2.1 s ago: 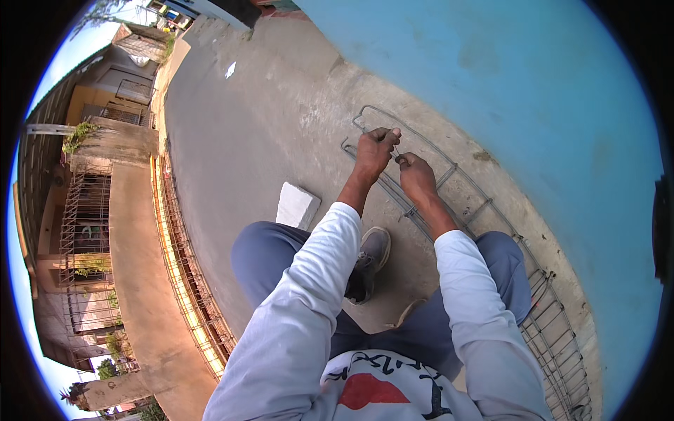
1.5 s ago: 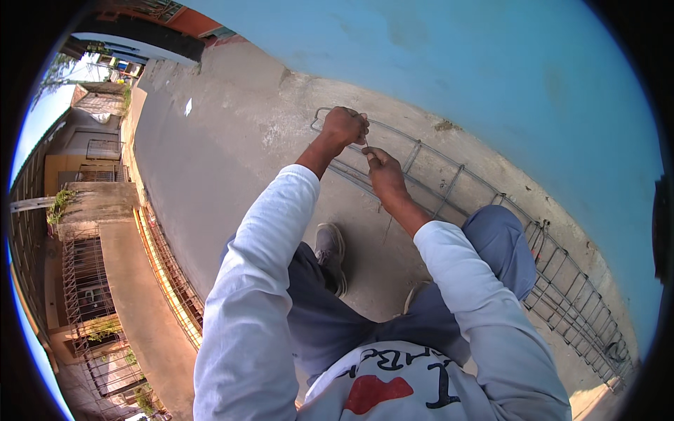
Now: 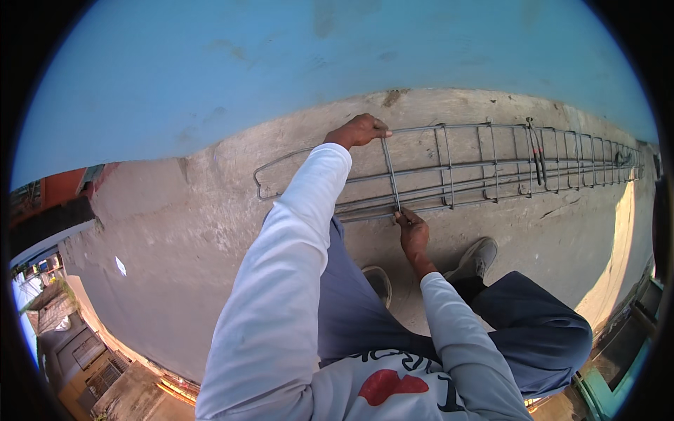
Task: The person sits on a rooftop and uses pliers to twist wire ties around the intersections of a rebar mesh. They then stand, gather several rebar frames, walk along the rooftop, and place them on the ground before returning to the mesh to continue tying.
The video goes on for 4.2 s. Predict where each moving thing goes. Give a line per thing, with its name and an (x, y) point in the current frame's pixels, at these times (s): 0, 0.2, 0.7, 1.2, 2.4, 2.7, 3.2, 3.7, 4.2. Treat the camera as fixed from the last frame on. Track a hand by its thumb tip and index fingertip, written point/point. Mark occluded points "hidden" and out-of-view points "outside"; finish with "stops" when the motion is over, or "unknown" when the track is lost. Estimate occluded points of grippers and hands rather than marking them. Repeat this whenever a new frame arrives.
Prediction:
left hand: (391, 135)/(385, 131) (392, 135)/(387, 132) (390, 135)/(388, 133) (397, 137)/(393, 133) (381, 115)/(379, 118) (378, 114)/(378, 118) (374, 136)/(379, 132) (380, 140)/(384, 140) (379, 139)/(378, 131)
right hand: (397, 214)/(400, 210) (396, 213)/(397, 210) (393, 214)/(396, 210) (426, 205)/(422, 198) (383, 136)/(390, 145) (381, 137)/(387, 143) (386, 134)/(392, 143) (386, 135)/(395, 141) (380, 136)/(390, 142)

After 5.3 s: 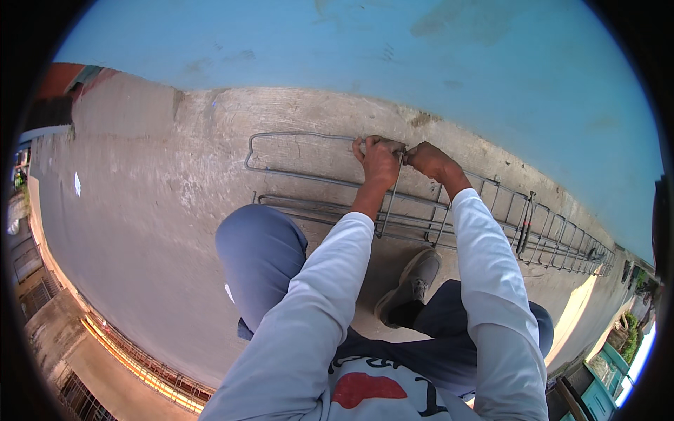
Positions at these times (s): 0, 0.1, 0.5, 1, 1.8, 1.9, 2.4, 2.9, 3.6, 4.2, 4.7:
red and black handled pliers: (526, 222) (526, 222) hidden hidden hidden hidden (526, 215) (537, 215) (455, 148) (432, 139) (430, 140)
thin tie wire: (405, 154) (408, 152) (405, 141) (412, 149) (416, 137) (416, 134) (422, 128) (422, 128) (422, 128) (422, 128) (427, 98)
left hand: (396, 155)/(401, 148) (396, 155)/(402, 148) (407, 154)/(403, 149) (407, 152)/(405, 148) (410, 155)/(408, 150) (402, 155)/(398, 151) (397, 154)/(390, 150) (400, 158)/(394, 149) (403, 164)/(395, 144) stops
right hand: (405, 161)/(410, 165) (410, 159)/(416, 161) (408, 133)/(409, 134) (420, 149)/(418, 150) (417, 128)/(421, 129) (434, 123)/(428, 123) (513, 225)/(528, 215) (527, 221)/(524, 218) (478, 155)/(454, 143) (465, 141)/(435, 129) (457, 138)/(454, 126)

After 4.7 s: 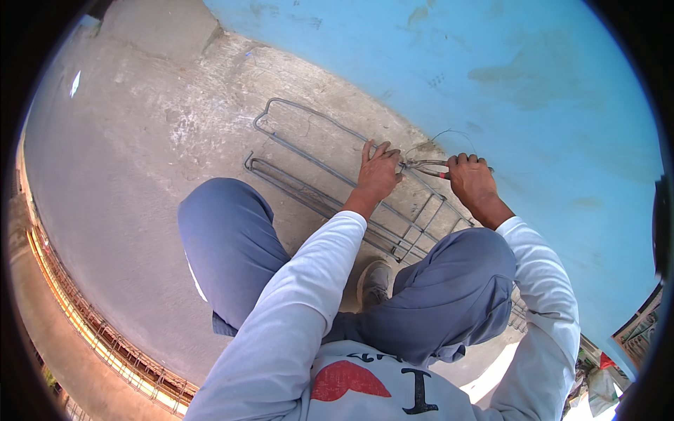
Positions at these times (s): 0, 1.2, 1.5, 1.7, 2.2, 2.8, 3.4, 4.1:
red and black handled pliers: (438, 168) (447, 161) (452, 169) (451, 175) (450, 158) (458, 177) (444, 172) (450, 178)
thin tie wire: (444, 132) (455, 189) hidden hidden hidden hidden (450, 153) (441, 164)
left hand: (403, 178)/(399, 157) (443, 165)/(442, 150) (452, 172)/(449, 158) (451, 178)/(451, 166) (449, 167)/(447, 156) (461, 179)/(460, 165) (431, 118)/(425, 108) (407, 181)/(410, 170)
right hand: (456, 175)/(458, 164) (460, 166)/(468, 161) (456, 179)/(469, 186) (455, 185)/(467, 192) (469, 161)/(461, 142) (463, 187)/(472, 192) (457, 181)/(472, 195) (461, 192)/(459, 188)

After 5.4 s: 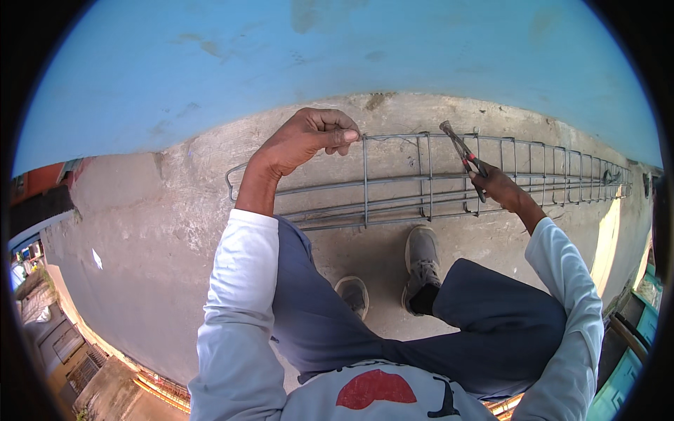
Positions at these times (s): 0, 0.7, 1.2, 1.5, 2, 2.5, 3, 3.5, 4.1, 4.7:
thin tie wire: (382, 138) (438, 142) (412, 165) (366, 220) (366, 222) (371, 218) (391, 229) (374, 221) (375, 223) (367, 223)
left hand: (358, 135)/(355, 139) (430, 141)/(423, 138) (371, 145)/(367, 140) (345, 202)/(338, 200) (364, 220)/(360, 216) (374, 217)/(366, 216) (376, 216)/(367, 213) (373, 216)/(367, 203) (378, 207)/(370, 203) (367, 206)/(358, 208)
right hand: (471, 176)/(476, 173) (449, 153)/(451, 165) (408, 185)/(413, 182) (365, 223)/(372, 221) (369, 220)/(374, 219) (380, 215)/(379, 213) (380, 241)/(379, 239) (374, 222)/(372, 221) (372, 222)/(370, 223) (366, 224)/(366, 224)

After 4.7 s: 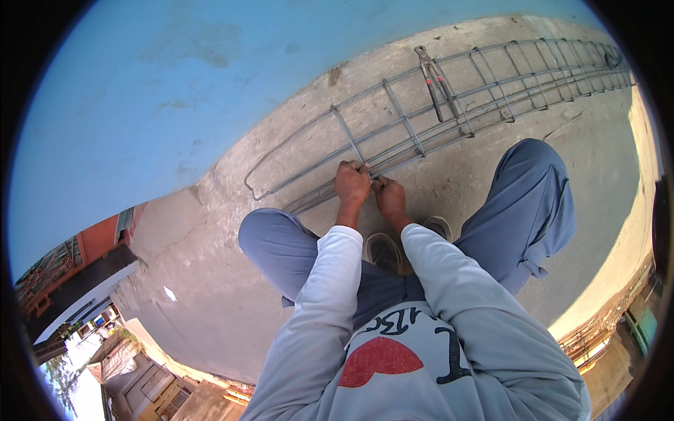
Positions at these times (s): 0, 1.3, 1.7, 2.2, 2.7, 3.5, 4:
left hand: (366, 166)/(361, 171) (370, 182)/(372, 180) (372, 181)/(376, 180) (372, 178)/(373, 175) (377, 189)/(378, 178) (381, 181)/(370, 173) (378, 182)/(368, 172)
right hand: (373, 182)/(375, 183) (373, 180)/(386, 185) (375, 181)/(386, 185) (385, 184)/(387, 184) (385, 183)/(387, 184) (380, 170)/(383, 167) (392, 187)/(394, 195)

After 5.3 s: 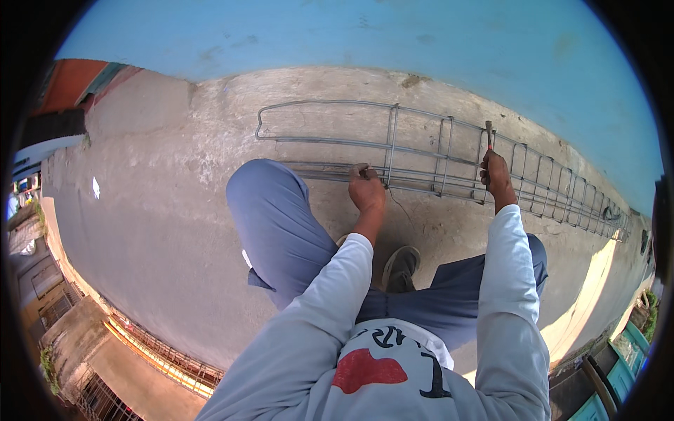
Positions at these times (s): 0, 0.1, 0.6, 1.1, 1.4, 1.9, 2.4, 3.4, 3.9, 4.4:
red and black handled pliers: (490, 151) (490, 155) (421, 195) (410, 195) (408, 196) (406, 208) (401, 217) (403, 222) (400, 229) (404, 227)
left hand: (368, 170)/(367, 170) (365, 174)/(366, 174) (396, 196)/(401, 195) (400, 197)/(403, 196) (402, 198)/(405, 197) (396, 169)/(388, 169) (397, 165)/(392, 172) (402, 196)/(393, 205) (397, 203)/(396, 208) (411, 199)/(407, 204)
right hand: (484, 157)/(483, 162) (484, 164)/(482, 169) (439, 210)/(431, 193) (436, 205)/(426, 191) (430, 207)/(426, 192) (424, 225)/(430, 218) (406, 240)/(412, 232) (391, 234)/(388, 243) (395, 259)/(409, 237) (396, 244)/(401, 244)

